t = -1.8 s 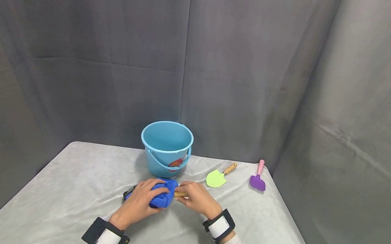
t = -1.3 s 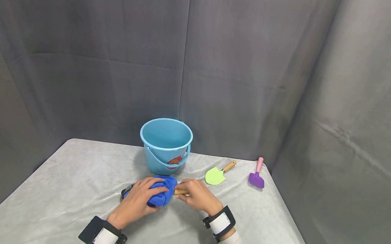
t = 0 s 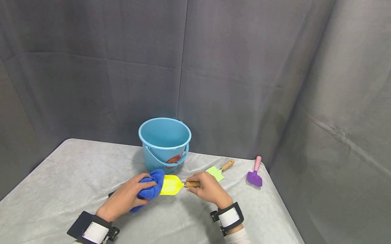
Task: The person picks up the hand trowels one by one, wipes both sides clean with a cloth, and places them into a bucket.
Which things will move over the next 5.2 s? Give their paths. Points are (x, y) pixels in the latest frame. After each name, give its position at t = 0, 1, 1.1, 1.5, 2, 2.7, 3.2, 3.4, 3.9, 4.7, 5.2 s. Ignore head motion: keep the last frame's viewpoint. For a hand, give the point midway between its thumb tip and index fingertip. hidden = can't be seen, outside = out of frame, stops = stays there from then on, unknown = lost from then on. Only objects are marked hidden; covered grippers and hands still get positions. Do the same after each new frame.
blue cleaning cloth: (147, 189) (141, 188) (145, 188) (156, 197) (158, 194) (154, 196) (152, 195) (149, 195) (145, 194) (131, 186) (152, 189)
yellow trowel with wooden handle: (178, 185) (170, 191) (167, 194) (169, 194) (170, 192) (169, 191) (170, 190) (170, 189) (172, 187) (173, 188) (164, 197)
left hand: (156, 189) (152, 177) (158, 179) (169, 189) (171, 195) (167, 194) (163, 194) (160, 191) (156, 189) (143, 176) (161, 182)
right hand: (188, 182) (181, 188) (179, 190) (174, 194) (176, 191) (175, 188) (178, 186) (180, 185) (182, 184) (184, 186) (173, 193)

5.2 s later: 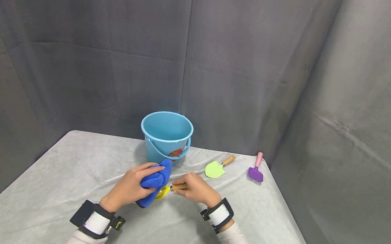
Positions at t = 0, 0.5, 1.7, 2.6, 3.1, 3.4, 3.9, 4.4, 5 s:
blue cleaning cloth: (154, 181) (160, 184) (148, 180) (138, 177) (130, 175) (132, 174) (152, 178) (162, 183) (158, 182)
yellow trowel with wooden handle: (166, 190) (171, 184) (168, 181) (169, 180) (171, 177) (168, 180) (165, 186) (165, 181) (164, 179)
left hand: (163, 175) (170, 185) (156, 176) (147, 171) (139, 167) (142, 166) (159, 175) (172, 183) (164, 181)
right hand: (175, 186) (174, 181) (177, 179) (179, 178) (182, 176) (179, 179) (174, 182) (179, 184) (174, 182)

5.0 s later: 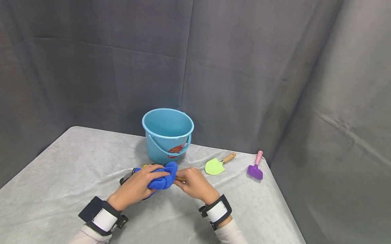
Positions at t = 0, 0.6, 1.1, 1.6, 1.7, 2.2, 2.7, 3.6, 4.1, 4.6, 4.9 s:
blue cleaning cloth: (158, 178) (156, 180) (152, 179) (144, 176) (143, 176) (139, 175) (133, 174) (142, 170) (159, 178) (165, 178) (163, 180)
left hand: (164, 177) (165, 178) (158, 176) (151, 171) (150, 171) (147, 169) (141, 168) (150, 164) (165, 173) (176, 178) (172, 179)

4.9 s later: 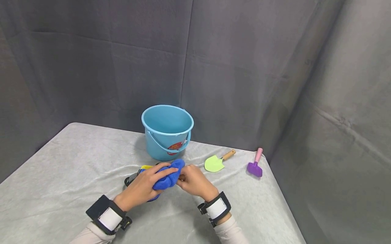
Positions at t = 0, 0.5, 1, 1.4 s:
blue cleaning cloth: (162, 177) (160, 177) (153, 177) (146, 173)
yellow trowel with wooden handle: (163, 174) (165, 173) (168, 174) (171, 171)
left hand: (172, 177) (168, 175) (159, 174) (152, 169)
right hand: (178, 178) (175, 176) (176, 173) (180, 170)

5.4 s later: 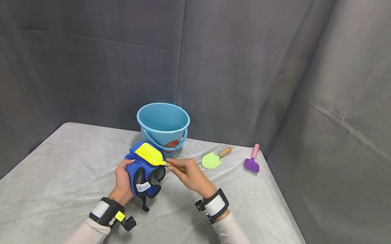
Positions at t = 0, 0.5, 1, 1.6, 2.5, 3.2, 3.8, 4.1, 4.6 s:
blue cleaning cloth: (145, 171) (144, 171) (142, 171) (135, 168) (122, 160) (141, 171) (148, 174) (145, 172) (141, 169)
yellow trowel with wooden handle: (159, 160) (156, 163) (156, 165) (157, 168) (164, 165) (160, 162) (156, 164) stops
left hand: (142, 155) (142, 156) (141, 157) (135, 154) (122, 152) (140, 157) (145, 159) (143, 158) (138, 155)

